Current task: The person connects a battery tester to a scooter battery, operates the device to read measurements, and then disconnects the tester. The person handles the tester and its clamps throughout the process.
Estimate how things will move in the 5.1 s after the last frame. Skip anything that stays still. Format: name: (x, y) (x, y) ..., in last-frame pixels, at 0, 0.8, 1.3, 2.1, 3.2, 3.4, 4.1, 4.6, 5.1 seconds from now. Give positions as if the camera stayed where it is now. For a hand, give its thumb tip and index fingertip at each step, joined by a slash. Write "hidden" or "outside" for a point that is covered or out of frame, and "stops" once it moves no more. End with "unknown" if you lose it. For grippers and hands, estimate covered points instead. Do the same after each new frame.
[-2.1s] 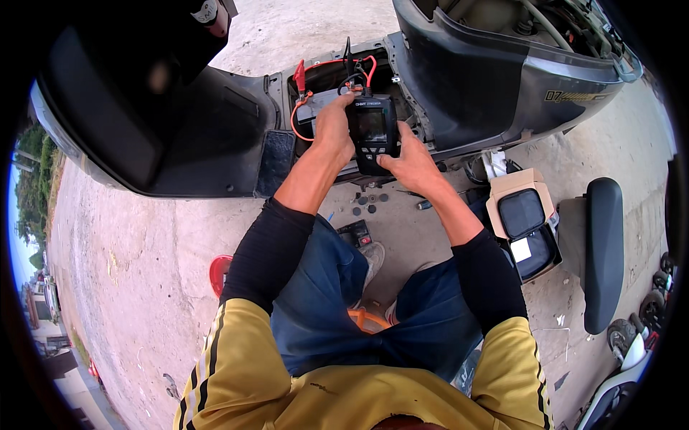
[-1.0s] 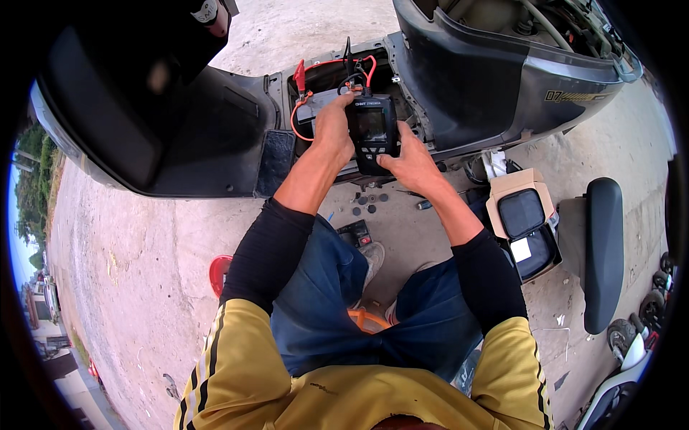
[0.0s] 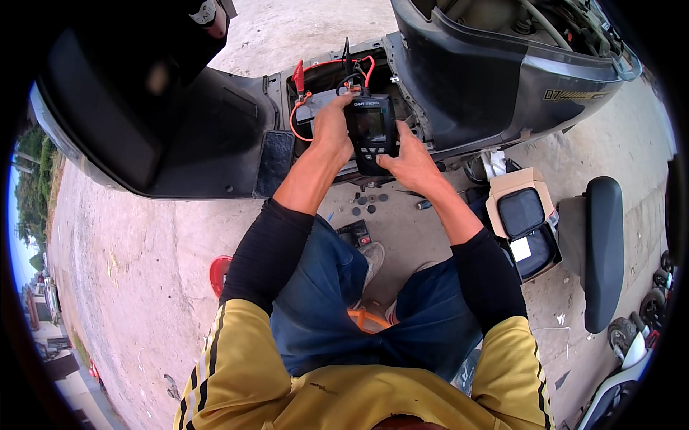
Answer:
black handheld battery tester: (372, 134) (372, 135) (371, 135) (370, 133) (397, 109) (402, 110) (418, 117) (423, 119) (423, 121)
red tester clamp: (298, 77) (298, 77) (298, 77) (298, 77) (297, 79) (300, 79) (299, 67) (338, 68) (343, 61)
left hand: (348, 96)/(359, 91) (347, 96)/(360, 93) (347, 95)/(360, 94) (345, 93)/(358, 92) (305, 92)/(296, 90) (310, 84)/(296, 83) (313, 72)/(300, 70) (356, 73)/(349, 69) (360, 66)/(351, 69)

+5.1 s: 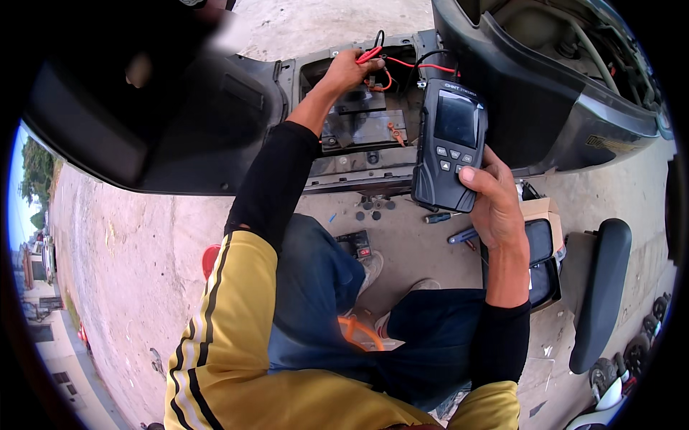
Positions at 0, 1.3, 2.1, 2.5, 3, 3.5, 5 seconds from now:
red tester clamp: (367, 56) (289, 134) (299, 146) (293, 142) (288, 148) (289, 163) (280, 155)
black tester clamp: (374, 63) (304, 137) (319, 137) (322, 134) (322, 142) (319, 171) (311, 149)
left hand: (386, 63)/(375, 65) (318, 136)/(319, 116) (324, 143)/(316, 125) (325, 140)/(308, 128) (321, 149)/(312, 134) (320, 176)/(318, 152) (313, 166)/(297, 114)
right hand: (465, 169)/(454, 141) (472, 171)/(452, 137) (471, 172)/(450, 137) (466, 172)/(448, 137) (463, 169)/(444, 138) (459, 169)/(440, 139) (470, 174)/(439, 125)

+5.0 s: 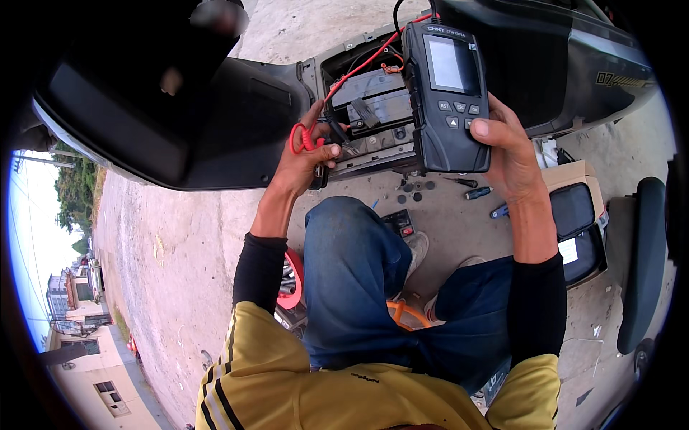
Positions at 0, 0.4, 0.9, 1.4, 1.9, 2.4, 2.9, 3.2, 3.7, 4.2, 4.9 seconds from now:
black handheld battery tester: (449, 98) (447, 98) (446, 99) (447, 99) (449, 102) (451, 100) (453, 97) (462, 89) (476, 88) (483, 92) (488, 95)
red tester clamp: (309, 141) (315, 137) (325, 132) (333, 132) (344, 134) (340, 132) (320, 146) (294, 117) (411, 86) (420, 83) (405, 83)
black tester clamp: (337, 131) (341, 129) (338, 121) (342, 119) (348, 118) (354, 119) (320, 131) (328, 125) (350, 109) stops
left hand: (342, 148)/(321, 105) (345, 147)/(338, 113) (351, 137)/(335, 115) (354, 132)/(337, 118) (352, 133)/(346, 116) (357, 132)/(346, 109) (331, 155)/(316, 125) (313, 125)/(306, 104) (422, 102)/(412, 68) (419, 96)/(413, 77) (431, 100)/(424, 87)
right hand: (478, 121)/(447, 87) (475, 123)/(447, 90) (473, 126)/(447, 91) (476, 122)/(448, 89) (476, 126)/(450, 92) (483, 125)/(450, 89) (482, 118)/(449, 87) (489, 110)/(456, 81) (511, 113)/(471, 82) (516, 119)/(478, 86) (524, 122)/(484, 88)

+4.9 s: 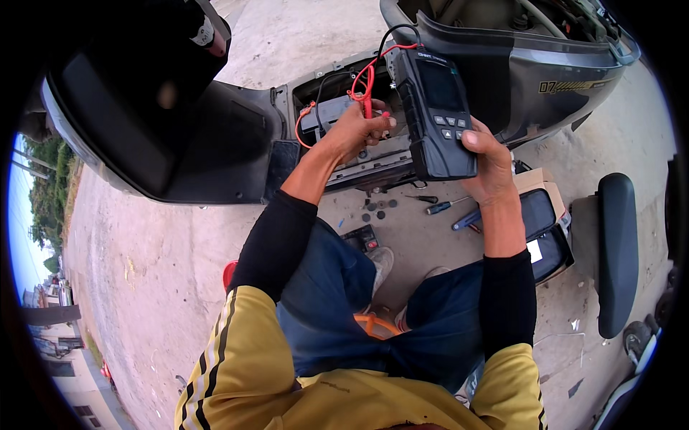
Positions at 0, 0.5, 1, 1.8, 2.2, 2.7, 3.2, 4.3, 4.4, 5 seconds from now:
black handheld battery tester: (437, 113) (431, 114) (430, 114) (430, 116) (434, 117) (434, 119) (441, 125) (422, 125) (413, 125) (389, 144)
red tester clamp: (368, 107) (374, 109) (372, 107) (369, 110) (371, 114) (371, 118) (375, 119) (376, 127) (373, 128) hidden
left hand: (390, 122)/(385, 111) (399, 118)/(387, 110) (385, 113)/(380, 105) (375, 122)/(370, 104) (373, 127)/(372, 112) (371, 128)/(372, 113) (371, 126)/(376, 113) (373, 141)/(376, 112) (371, 144)/(370, 110) (343, 118)/(361, 120)
right hand: (468, 132)/(435, 108) (464, 134)/(434, 109) (460, 132)/(431, 108) (458, 132)/(429, 109) (461, 132)/(432, 110) (461, 134)/(434, 112) (467, 142)/(438, 117) (439, 141)/(421, 118) (430, 142)/(417, 118) (395, 169)/(404, 135)

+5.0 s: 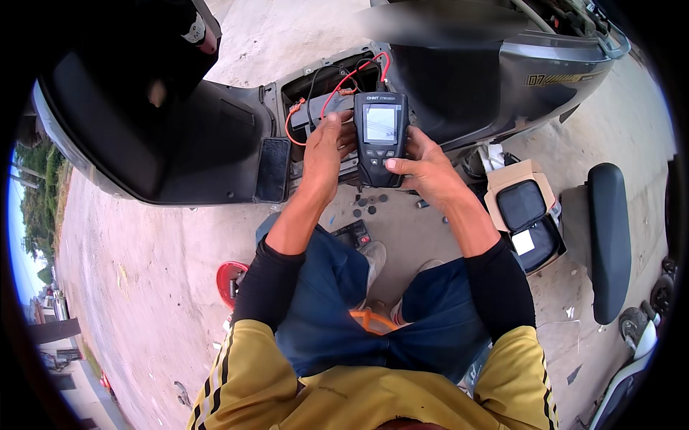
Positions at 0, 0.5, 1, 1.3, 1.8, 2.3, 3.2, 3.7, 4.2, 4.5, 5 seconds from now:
left hand: (334, 113)/(351, 115) (353, 111)/(369, 110) (352, 114)/(366, 110) (351, 115)/(364, 111) (346, 118)/(363, 115) stops

